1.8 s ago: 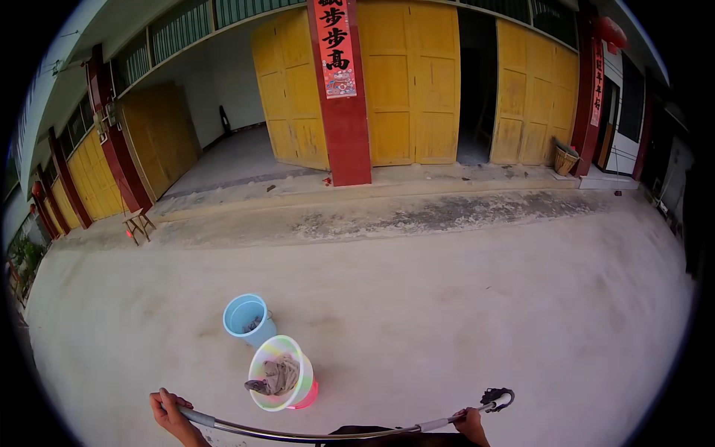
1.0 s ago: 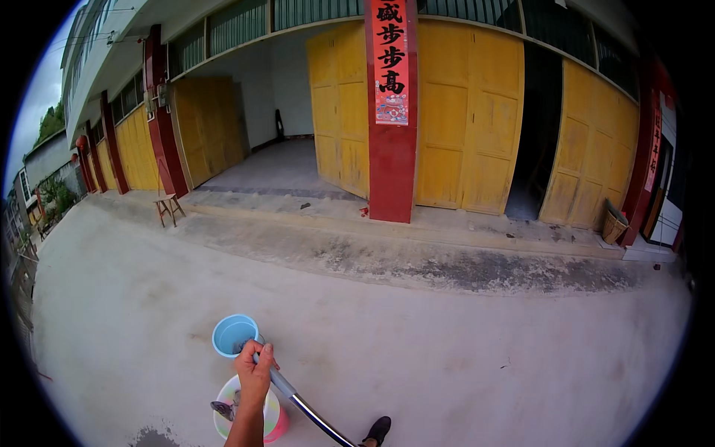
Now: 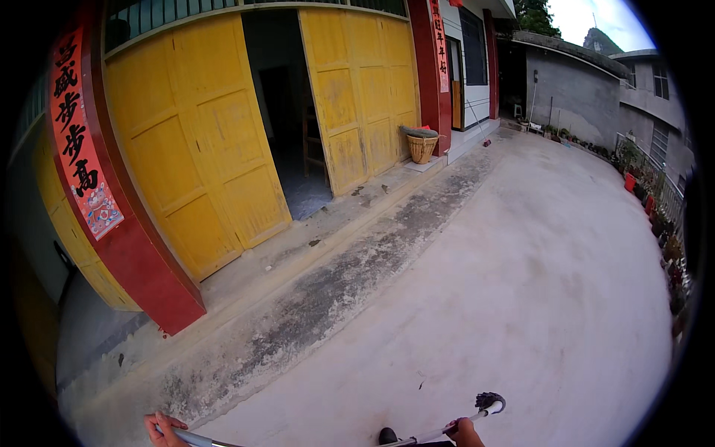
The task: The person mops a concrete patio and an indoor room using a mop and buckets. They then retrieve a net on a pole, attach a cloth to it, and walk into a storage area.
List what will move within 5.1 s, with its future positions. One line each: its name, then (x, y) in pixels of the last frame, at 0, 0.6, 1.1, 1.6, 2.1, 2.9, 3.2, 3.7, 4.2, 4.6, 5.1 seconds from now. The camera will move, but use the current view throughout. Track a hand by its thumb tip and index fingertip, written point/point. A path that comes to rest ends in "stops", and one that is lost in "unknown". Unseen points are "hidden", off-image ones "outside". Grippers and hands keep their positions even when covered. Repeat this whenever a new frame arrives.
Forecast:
telescopic metal pole with cloth-wrapped head: (425, 439) (449, 326) (427, 279) (338, 219) (327, 199) (313, 147) (293, 106) (269, 132) (258, 136) (257, 131) (245, 131)
left hand: (158, 413)/(169, 425) (209, 270)/(212, 279) (251, 213)/(252, 216) (248, 179)/(250, 185) (259, 164)/(261, 169) (278, 104)/(281, 106) (269, 88)/(271, 91) (270, 132)/(270, 134) (251, 134)/(252, 137) (248, 129)/(250, 130) (234, 129)/(235, 131)
right hand: (458, 421)/(458, 421) (440, 361)/(439, 361) (435, 330)/(435, 329) (404, 246)/(403, 245) (391, 224)/(391, 224) (360, 184)/(358, 185) (321, 166)/(320, 169) (322, 162)/(323, 165) (315, 173)/(317, 173) (304, 171)/(305, 171) (298, 161)/(300, 162)

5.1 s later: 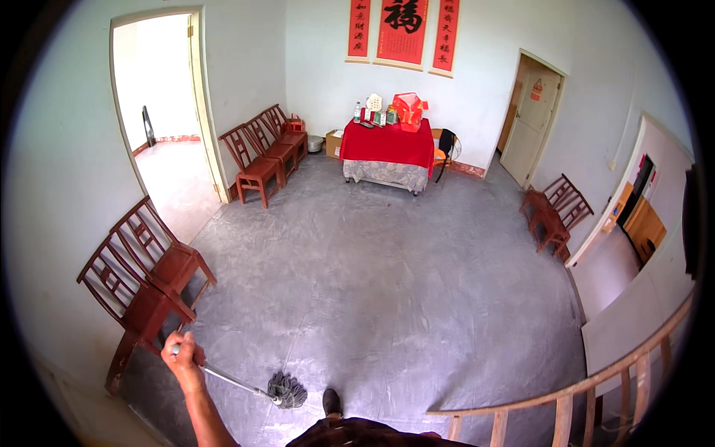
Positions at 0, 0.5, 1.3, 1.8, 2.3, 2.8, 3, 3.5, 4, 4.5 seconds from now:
telescopic metal pole with cloth-wrapped head: (237, 383) (260, 290) (247, 252) hidden hidden hidden hidden hidden (325, 285) (312, 275)
left hand: (187, 334)/(187, 350) (242, 240)/(235, 255) (226, 236)/(236, 247) (228, 254)/(238, 263) (287, 262)/(293, 268) (310, 291)/(313, 295) (321, 289)/(322, 293) (326, 289)/(324, 295) (328, 247)/(327, 254) (308, 239)/(302, 243)
right hand: (409, 439)/(413, 435) (410, 379)/(408, 382) (336, 259)/(335, 264) (294, 266)/(297, 272) (286, 279)/(292, 283) (297, 299)/(306, 301) (301, 303)/(310, 305) (300, 304)/(311, 305) (315, 304)/(324, 303) (304, 297)/(311, 298)

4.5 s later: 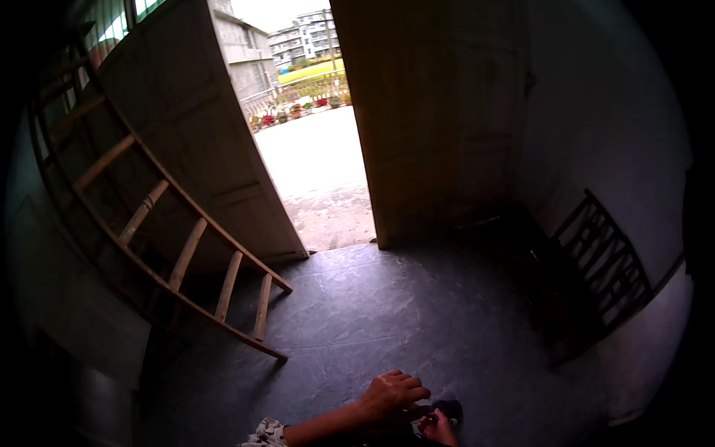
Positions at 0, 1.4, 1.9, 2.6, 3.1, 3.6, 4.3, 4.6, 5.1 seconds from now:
telescopic metal pole with cloth-wrapped head: (425, 413) (323, 346) hidden hidden hidden hidden (214, 57) (229, 39) (223, 43)
left hand: (425, 407)/(425, 396) (243, 322)/(245, 311) (251, 272)/(252, 263) (223, 253)/(223, 254) (246, 278)/(242, 277) (199, 295)/(196, 294) (223, 131)/(235, 133) (229, 89)/(243, 97) (228, 108)/(233, 116)
right hand: (436, 410)/(428, 413) (369, 366)/(373, 367) (303, 309)/(306, 314) (272, 291)/(272, 297) (272, 286)/(270, 291) (291, 253)/(285, 256) (217, 79)/(214, 80) (233, 47)/(232, 50) (232, 57)/(227, 65)

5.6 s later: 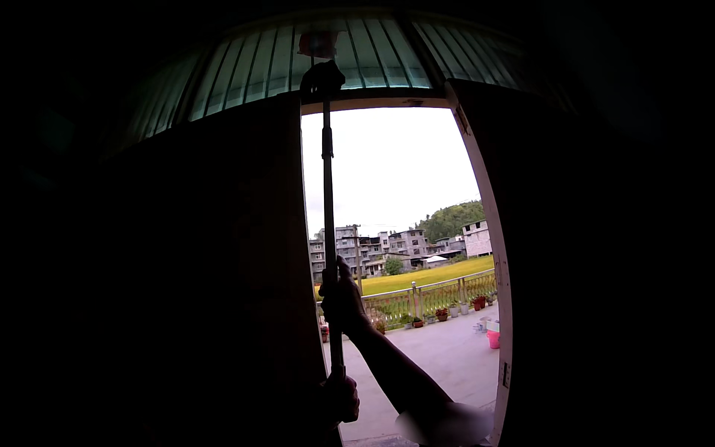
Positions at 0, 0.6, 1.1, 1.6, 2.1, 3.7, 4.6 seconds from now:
telescopic metal pole with cloth-wrapped head: (330, 218) (378, 207) (176, 220) (207, 216) (379, 206) (395, 324) (411, 302)
left hand: (334, 368)/(337, 398) (353, 334)/(368, 363) (215, 347)/(226, 371) (206, 339)/(225, 365) (337, 328)/(338, 355) outside (407, 426)/(405, 435)
right hand: (326, 280)/(338, 256) (381, 230)/(365, 241) (198, 239)/(187, 259) (208, 242)/(210, 241) (374, 234)/(368, 238) (397, 411)/(394, 399) (400, 370)/(399, 364)

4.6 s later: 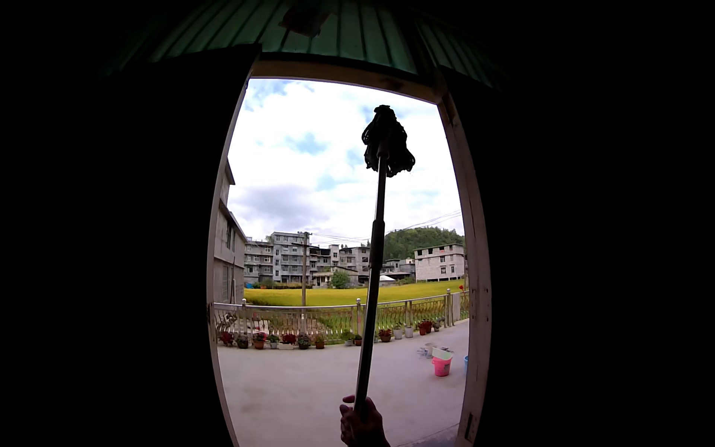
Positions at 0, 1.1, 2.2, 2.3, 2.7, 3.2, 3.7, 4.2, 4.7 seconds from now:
telescopic metal pole with cloth-wrapped head: (370, 318) (366, 170) (377, 146) (388, 157) (349, 156) (269, 141) (333, 186) (414, 384) outside
left hand: outside (315, 344)/(342, 359) (321, 286)/(356, 310) (330, 291)/(361, 313) (303, 304)/(334, 323) (279, 305)/(321, 323) (296, 363)/(321, 382) outside unknown
right hand: (350, 412)/(348, 403) (340, 202)/(329, 211) (354, 164)/(357, 179) (366, 172)/(368, 187) (330, 174)/(334, 188) (260, 163)/(265, 179) (310, 234)/(308, 243) (388, 432)/(374, 423) outside

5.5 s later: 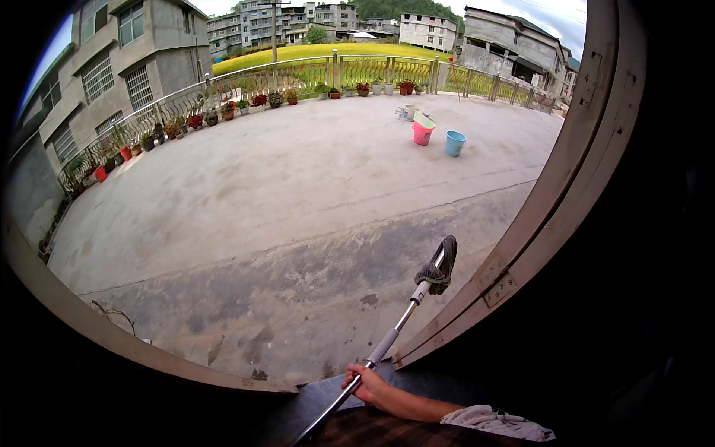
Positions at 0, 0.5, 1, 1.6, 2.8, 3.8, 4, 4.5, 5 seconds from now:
telescopic metal pole with cloth-wrapped head: (374, 358) (345, 381) (296, 414) (288, 441) (380, 425) (391, 398) (388, 403) (422, 393) (455, 392)
right hand: (348, 364)/(352, 371) (326, 378)/(322, 385) (320, 382)/(320, 386) (315, 406)/(315, 412) (406, 408)/(406, 415) (423, 402)/(418, 407) (421, 406)/(416, 408) (446, 392)/(442, 393) (455, 389)/(454, 391)

